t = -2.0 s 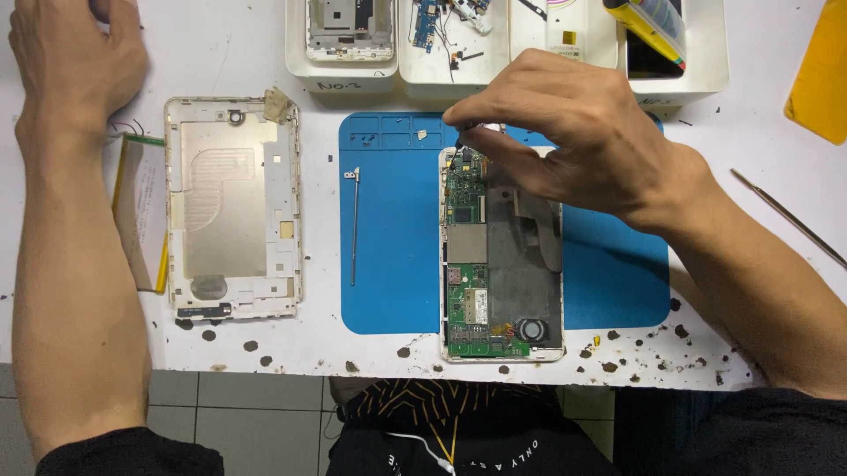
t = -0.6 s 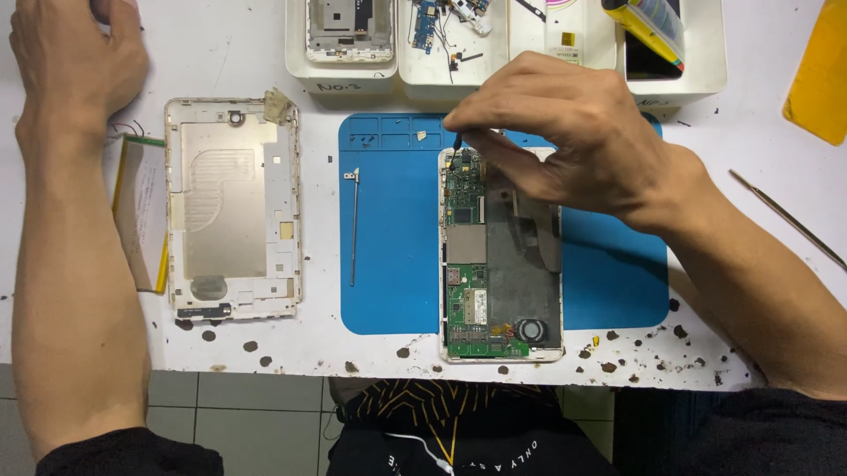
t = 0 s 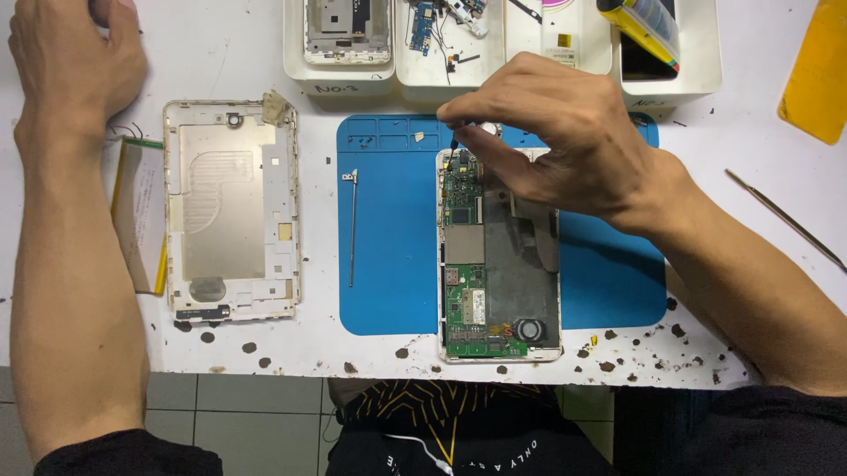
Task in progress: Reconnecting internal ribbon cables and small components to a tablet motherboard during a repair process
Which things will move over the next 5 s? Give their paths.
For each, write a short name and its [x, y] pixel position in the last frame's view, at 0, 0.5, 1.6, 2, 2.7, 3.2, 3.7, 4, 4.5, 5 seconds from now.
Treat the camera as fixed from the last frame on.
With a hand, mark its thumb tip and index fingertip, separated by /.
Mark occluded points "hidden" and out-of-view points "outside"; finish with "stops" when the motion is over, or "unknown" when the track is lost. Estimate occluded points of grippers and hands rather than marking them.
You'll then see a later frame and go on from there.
small black screwdriver: [454, 143] [456, 142] [455, 139] [453, 146] [453, 142] [449, 149] [452, 145] [452, 144] [450, 149] [545, 187]
left hand: [112, 1]/[100, 21] [111, 2]/[98, 23] [109, 1]/[98, 20] [108, 2]/[97, 16] [114, 4]/[102, 15] [114, 5]/[103, 19] [110, 5]/[100, 14] [114, 4]/[104, 12] [115, 4]/outside [116, 4]/outside
right hand: [455, 131]/[444, 116] [463, 131]/[451, 121] [444, 142]/[455, 131] [458, 134]/[444, 129] [458, 136]/[440, 115] [451, 145]/[440, 132] [455, 140]/[454, 128] [465, 141]/[435, 124] [445, 148]/[439, 133] [447, 158]/[445, 136]

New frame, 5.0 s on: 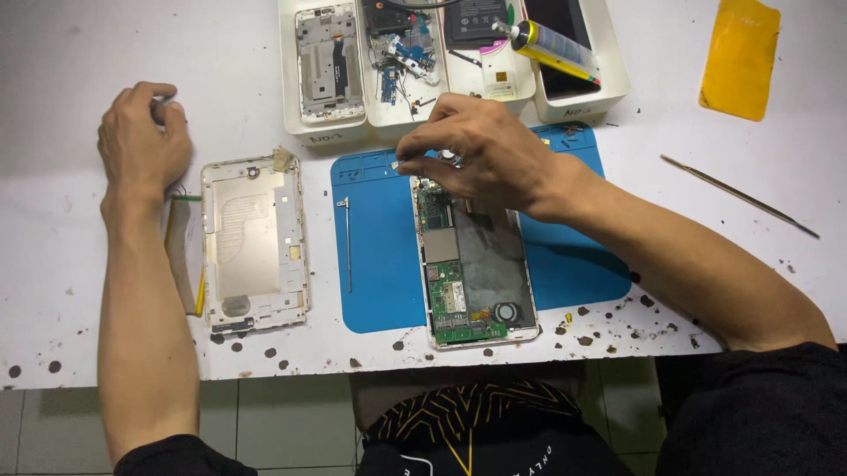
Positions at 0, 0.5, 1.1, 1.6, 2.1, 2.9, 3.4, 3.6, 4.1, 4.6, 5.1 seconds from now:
small black screwdriver: [484, 187] [571, 206] [576, 230] stops
opened white tablet: [474, 254] [474, 254] [474, 254] [474, 254] [465, 254] [533, 264] [547, 244] [550, 244] [561, 236] [543, 237] [527, 268]
wide grey ribbon cable: [499, 218] [499, 218] [499, 218] [499, 218] [499, 218] [521, 212] hidden hidden hidden hidden [535, 193]
left hand: [168, 110]/[173, 96] [167, 118]/[172, 103] [165, 119]/[169, 103] [170, 120]/[173, 102] [168, 118]/[171, 101] [225, 85]/[234, 49] [441, 199]/[454, 194] [441, 200]/[455, 193] [430, 196]/[457, 166] [420, 196]/[442, 163] [420, 188]/[434, 168]
right hand: [402, 173]/[398, 158] [586, 216]/[589, 192] [522, 343]/[563, 264] [459, 370]/[470, 306] [413, 327]/[460, 270] [599, 333]/[614, 218] [635, 281]/[589, 206] [693, 266]/[591, 233] [622, 277]/[627, 262] [603, 277]/[602, 264] [577, 322]/[585, 304]

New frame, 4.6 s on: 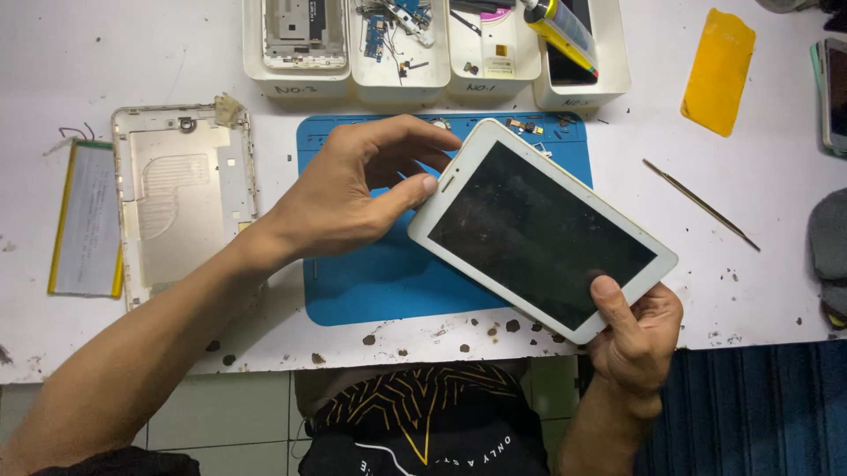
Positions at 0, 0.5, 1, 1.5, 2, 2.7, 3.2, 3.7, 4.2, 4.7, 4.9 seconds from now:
opened white tablet: [543, 233] [526, 266] [554, 231] [535, 215] [487, 250] [460, 237] [458, 239] stops
wide grey ribbon cable: hidden [538, 185] [535, 185] [532, 186] [529, 186] [491, 207] [493, 202] [490, 206] [487, 206] stops
left hand: [433, 180]/[463, 145] [434, 171]/[456, 150] [431, 162]/[446, 120] [426, 157]/[451, 168] [410, 143]/[447, 132] [427, 187]/[426, 132] [420, 202]/[427, 135] [432, 201]/[430, 123] [403, 164]/[419, 110] [415, 221]/[421, 189] [418, 226]/[429, 201]
right hand: [600, 281]/[597, 267] [577, 328]/[588, 311] [609, 290]/[622, 262] [605, 269]/[614, 217] [521, 329]/[526, 311] [444, 341]/[453, 303] [438, 339]/[447, 301] [433, 343]/[446, 305] [449, 359]/[447, 311] [498, 225]/[494, 170] [489, 205]/[485, 170]

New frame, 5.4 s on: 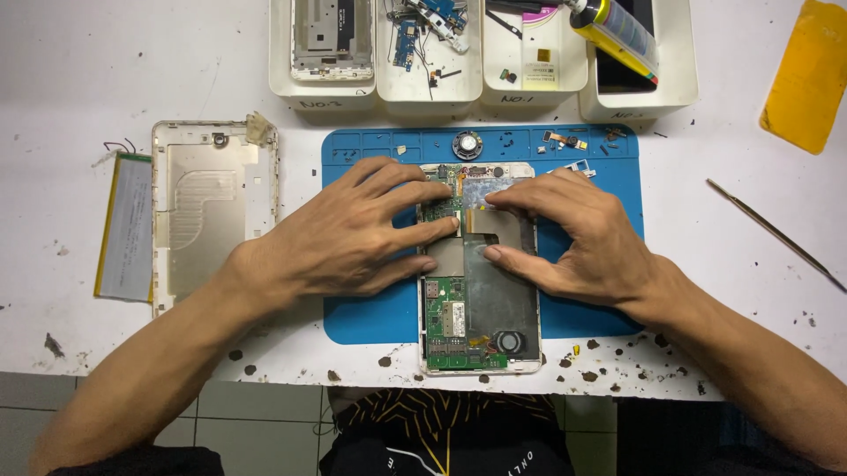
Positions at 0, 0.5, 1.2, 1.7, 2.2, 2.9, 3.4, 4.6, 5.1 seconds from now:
wide grey ribbon cable: [500, 225] [524, 223] [516, 222] [502, 224] [503, 226] [504, 229] [503, 223] [496, 231] [496, 231]
right hand: [487, 252]/[491, 203] [512, 241]/[523, 190] [502, 230]/[507, 208] [492, 240]/[489, 213] [496, 231]/[489, 210] [488, 238]/[491, 213] [488, 232]/[492, 206] [471, 239]/[470, 225] [474, 238]/[470, 225]

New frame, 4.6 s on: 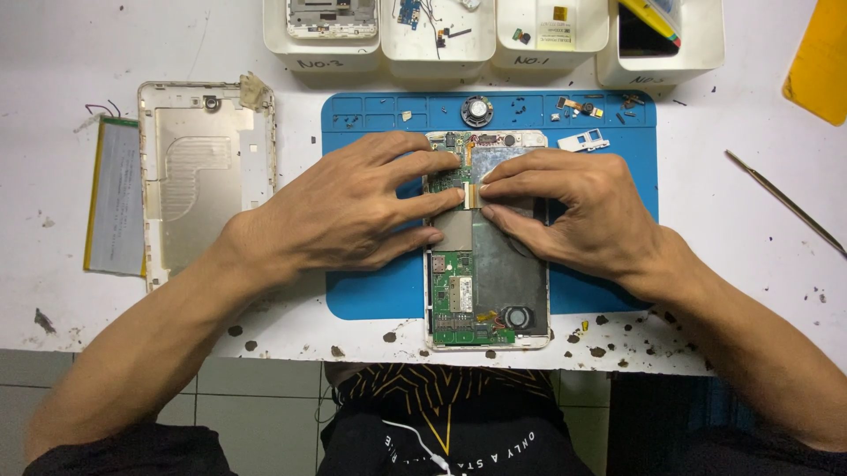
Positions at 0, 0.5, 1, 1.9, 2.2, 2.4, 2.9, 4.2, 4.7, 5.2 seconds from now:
right hand: [481, 210]/[481, 195] [484, 209]/[481, 195] [484, 208]/[480, 195] [483, 204]/[480, 190] [487, 210]/[481, 190] [486, 204]/[483, 190] [490, 190]/[495, 193] stops

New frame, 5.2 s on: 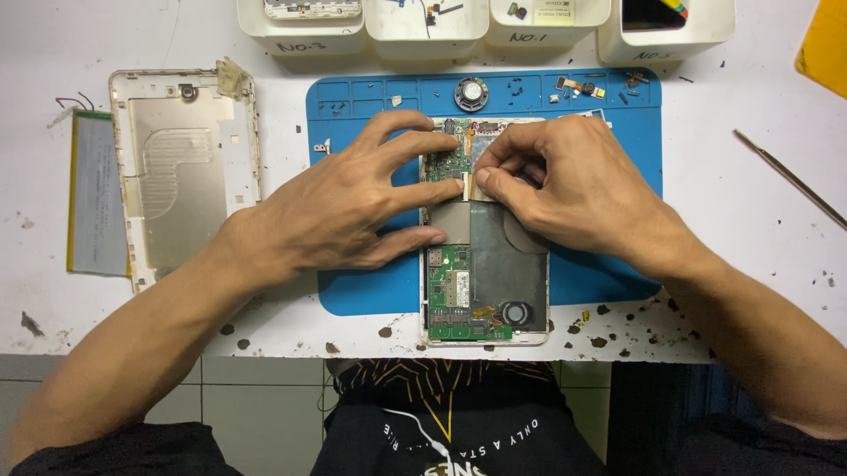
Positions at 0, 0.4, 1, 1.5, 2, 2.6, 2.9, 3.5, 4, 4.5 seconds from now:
wide grey ribbon cable: [504, 197] [497, 192] [501, 190] [502, 190] [502, 196] [502, 194] [500, 193] [503, 187] [503, 195] [492, 183]
right hand: [486, 174]/[482, 184] [483, 175]/[483, 175] [479, 177]/[481, 175] [479, 199]/[477, 175] [479, 199]/[481, 191] [482, 178]/[478, 156] [480, 176]/[482, 153] [474, 182]/[477, 138] [478, 194]/[472, 180] [492, 181]/[493, 187]

